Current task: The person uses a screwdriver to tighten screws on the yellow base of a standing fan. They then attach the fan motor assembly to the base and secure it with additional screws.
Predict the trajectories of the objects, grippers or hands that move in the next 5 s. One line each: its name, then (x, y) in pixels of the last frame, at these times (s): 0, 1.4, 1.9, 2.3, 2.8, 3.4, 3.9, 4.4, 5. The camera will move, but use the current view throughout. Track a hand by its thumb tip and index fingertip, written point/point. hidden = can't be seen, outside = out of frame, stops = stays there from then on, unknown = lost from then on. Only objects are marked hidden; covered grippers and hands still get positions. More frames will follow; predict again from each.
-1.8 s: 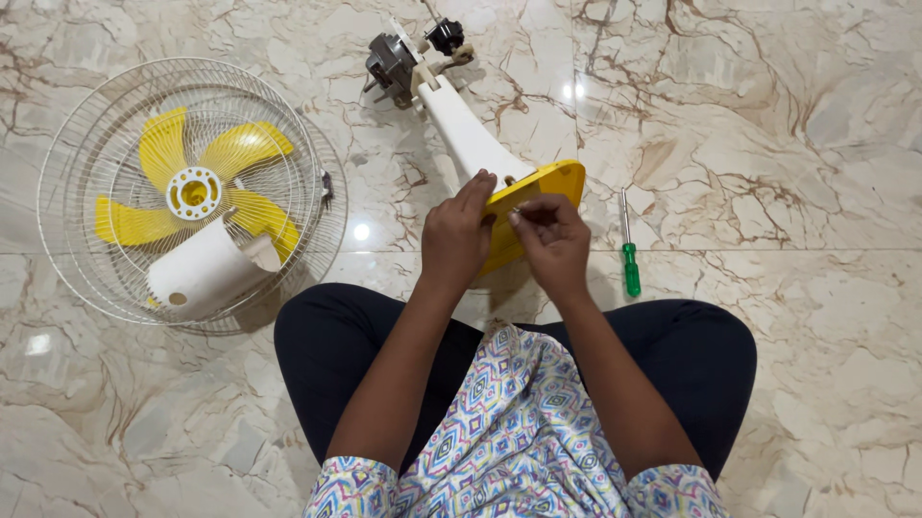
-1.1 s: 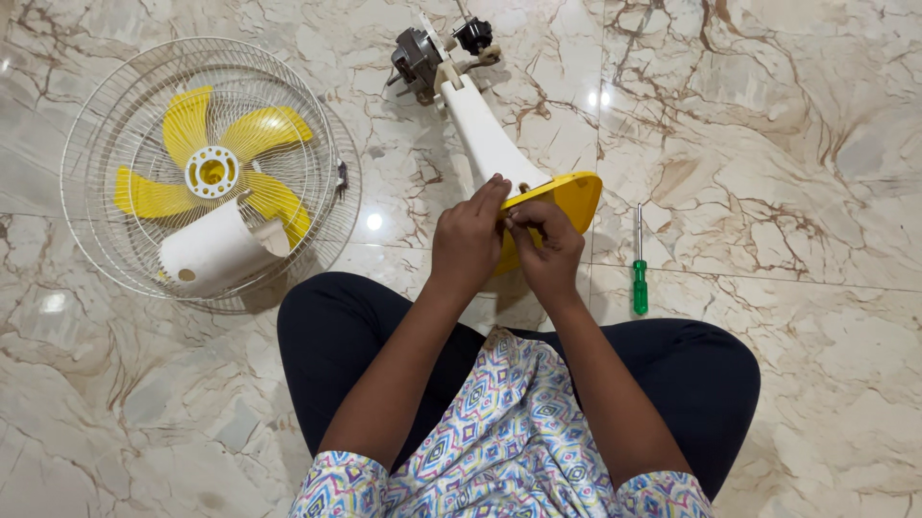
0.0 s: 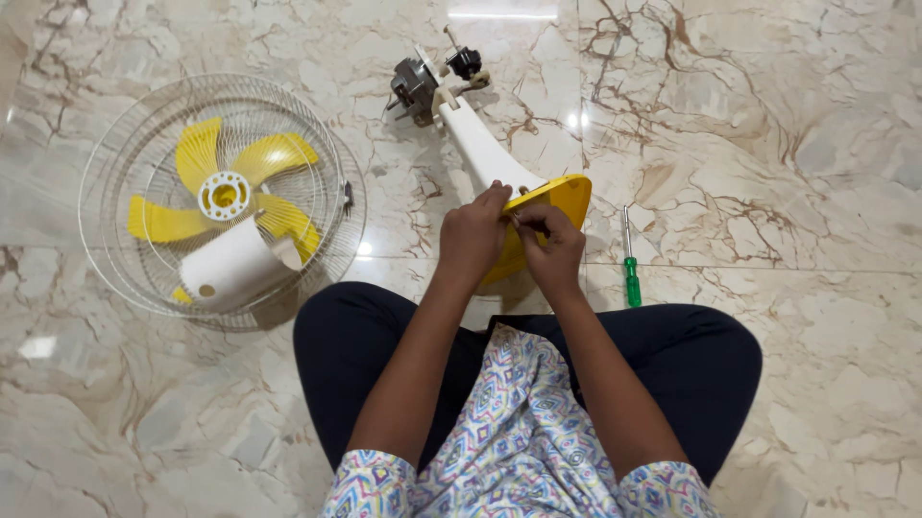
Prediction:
green-handled screwdriver: (630, 258) (630, 258) (630, 258) (630, 258) (630, 258) (642, 252) (649, 215) (625, 239) (586, 255)
white fan stand with yellow base and motor: (490, 161) (501, 159) (499, 158) (504, 158) (503, 155) (509, 156) (506, 151) (514, 150) (521, 151)
left hand: (502, 219)/(508, 192) (507, 215)/(513, 190) (503, 216)/(512, 187) (507, 214)/(514, 188) (514, 217)/(517, 183) (525, 215)/(523, 186) (527, 207)/(531, 187) (531, 206)/(534, 190) (535, 205)/(536, 191)
right hand: (520, 222)/(524, 216) (521, 220)/(521, 214) (523, 218)/(522, 212) (522, 218)/(524, 214) (532, 222)/(534, 207) (620, 274)/(634, 273) (645, 254)/(658, 243) (622, 264)/(640, 260) (597, 279)/(616, 275)

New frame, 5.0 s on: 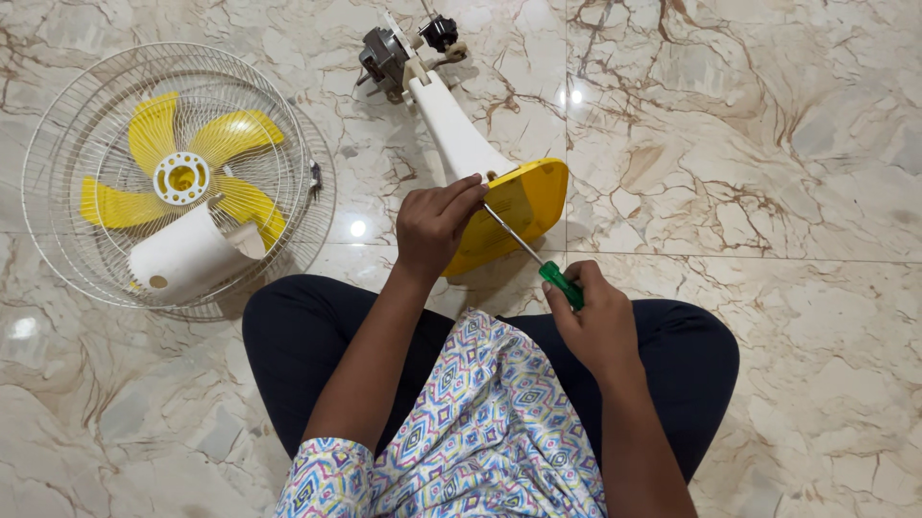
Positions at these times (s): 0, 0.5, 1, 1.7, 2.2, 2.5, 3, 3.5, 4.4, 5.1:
left hand: (482, 203)/(482, 188) (481, 205)/(481, 187) (480, 206)/(481, 188) (480, 206)/(481, 188) (479, 204)/(481, 189) (480, 203)/(480, 190) (479, 202)/(480, 188) (477, 216)/(469, 190) (516, 234)/(527, 247) (511, 232)/(520, 241)
right hand: (548, 285)/(568, 281) (549, 286)/(568, 283) (548, 284)/(569, 284) (548, 283)/(567, 284) (546, 285)/(569, 287) (544, 283)/(567, 285) (535, 286)/(539, 297) (541, 279)/(523, 290) (538, 297)/(551, 288) (539, 297)/(539, 290)

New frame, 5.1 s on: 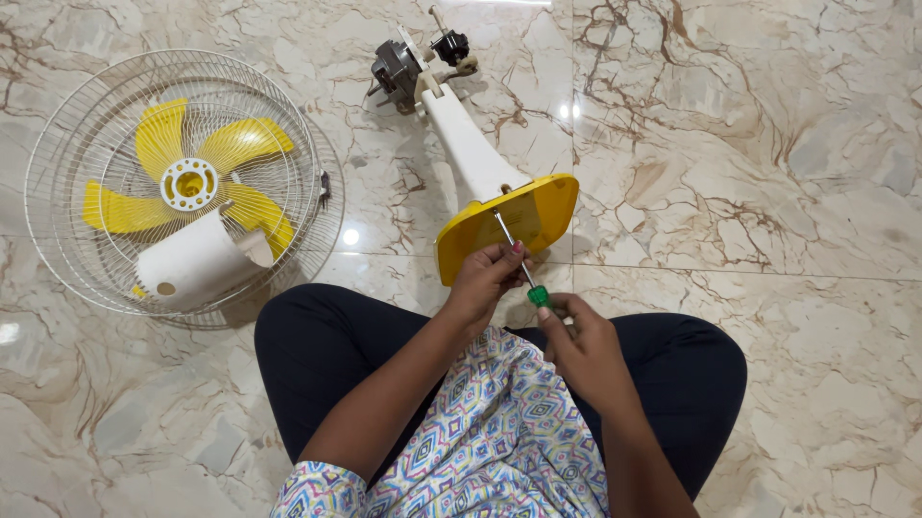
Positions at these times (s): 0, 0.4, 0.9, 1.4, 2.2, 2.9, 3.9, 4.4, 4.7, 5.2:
left hand: (516, 249)/(525, 257) (520, 247)/(527, 259) (514, 244)/(534, 248) (519, 244)/(533, 250) (516, 241)/(527, 248) (509, 241)/(523, 243) (489, 218)/(487, 196) stops
right hand: (545, 313)/(544, 306) (546, 310)/(559, 304) (558, 299)/(552, 304) (540, 305)/(544, 305) (535, 301)/(539, 305) (532, 298)/(556, 296) (537, 298)/(553, 283) (543, 294)/(525, 301) (543, 293)/(526, 297) (530, 294)/(522, 301)

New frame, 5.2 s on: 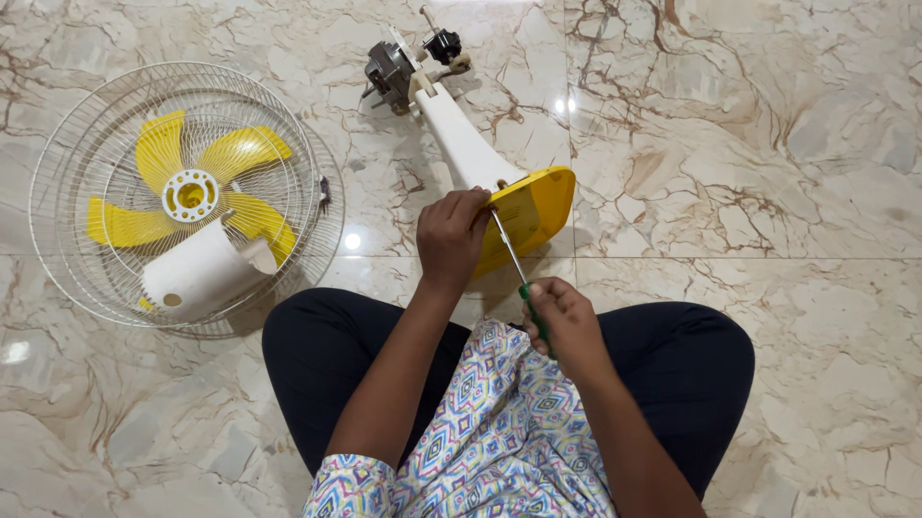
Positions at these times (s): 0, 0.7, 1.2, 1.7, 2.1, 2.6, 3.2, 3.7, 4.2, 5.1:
left hand: (490, 208)/(485, 197) (499, 237)/(484, 226) (511, 241)/(519, 248) (510, 233)/(513, 250) (510, 232)/(515, 236) (510, 240)/(500, 237) (480, 222)/(480, 192) (485, 212)/(481, 193) stops
right hand: (534, 288)/(525, 295) (545, 281)/(519, 280) (534, 294)/(532, 290) (544, 288)/(532, 304) (534, 294)/(532, 293) (532, 288)/(543, 284) (543, 286)/(522, 297) (532, 286)/(526, 285) (533, 287)/(516, 293) (524, 291)/(544, 283)

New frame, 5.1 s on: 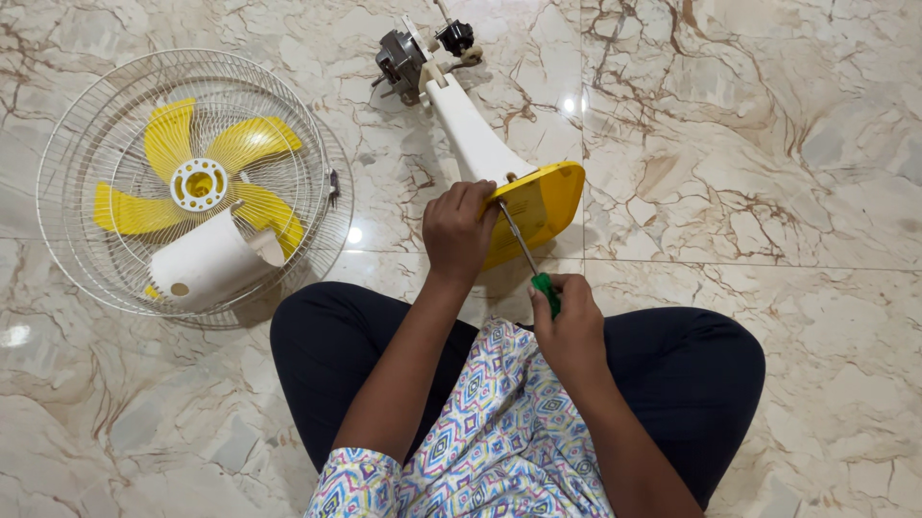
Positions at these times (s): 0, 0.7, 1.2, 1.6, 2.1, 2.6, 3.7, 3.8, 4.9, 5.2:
left hand: (499, 203)/(492, 189) (493, 207)/(491, 187) (500, 236)/(494, 226) (517, 241)/(515, 252) (497, 219)/(488, 211) (467, 217)/(486, 186) (469, 220)/(485, 185) (471, 219)/(485, 185) (513, 231)/(522, 249) (510, 230)/(517, 242)
right hand: (532, 289)/(552, 281) (536, 280)/(516, 293) (541, 277)/(514, 288) (540, 282)/(522, 289) (536, 301)/(548, 288) (550, 289)/(530, 296) (552, 284)/(545, 289) (544, 287)/(533, 288) (522, 305)/(535, 302) (548, 290)/(526, 299)

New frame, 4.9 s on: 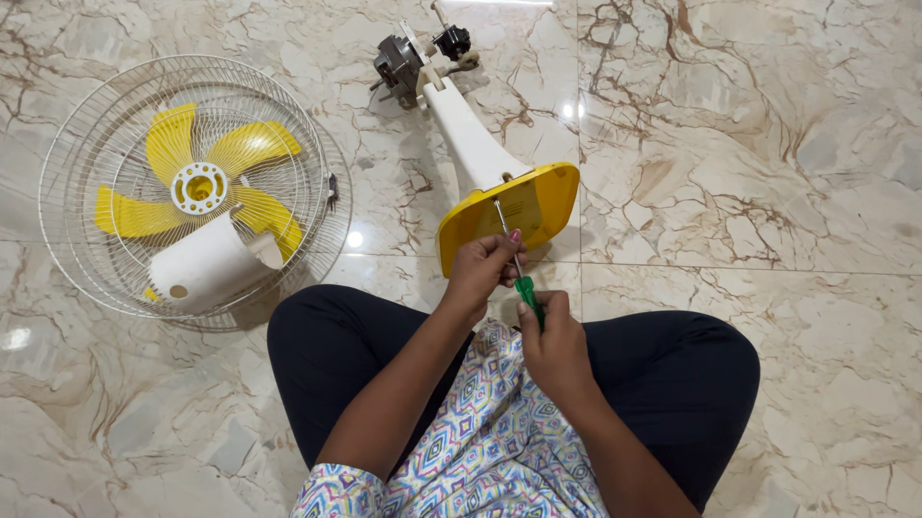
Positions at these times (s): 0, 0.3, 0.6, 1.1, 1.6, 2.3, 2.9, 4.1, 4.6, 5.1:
left hand: (513, 235)/(521, 253) (510, 233)/(517, 245) (513, 232)/(520, 242) (485, 220)/(488, 173) (490, 215)/(491, 177) (486, 211)/(486, 184) (495, 208)/(484, 185) (490, 213)/(487, 184) stops
right hand: (522, 306)/(535, 303) (548, 291)/(526, 301) (528, 299)/(534, 289) (534, 290)/(548, 284) (548, 278)/(535, 288) (538, 279)/(522, 289) (522, 304)/(536, 284) (538, 294)/(549, 276) (541, 290)/(531, 293) (525, 289)/(537, 287)

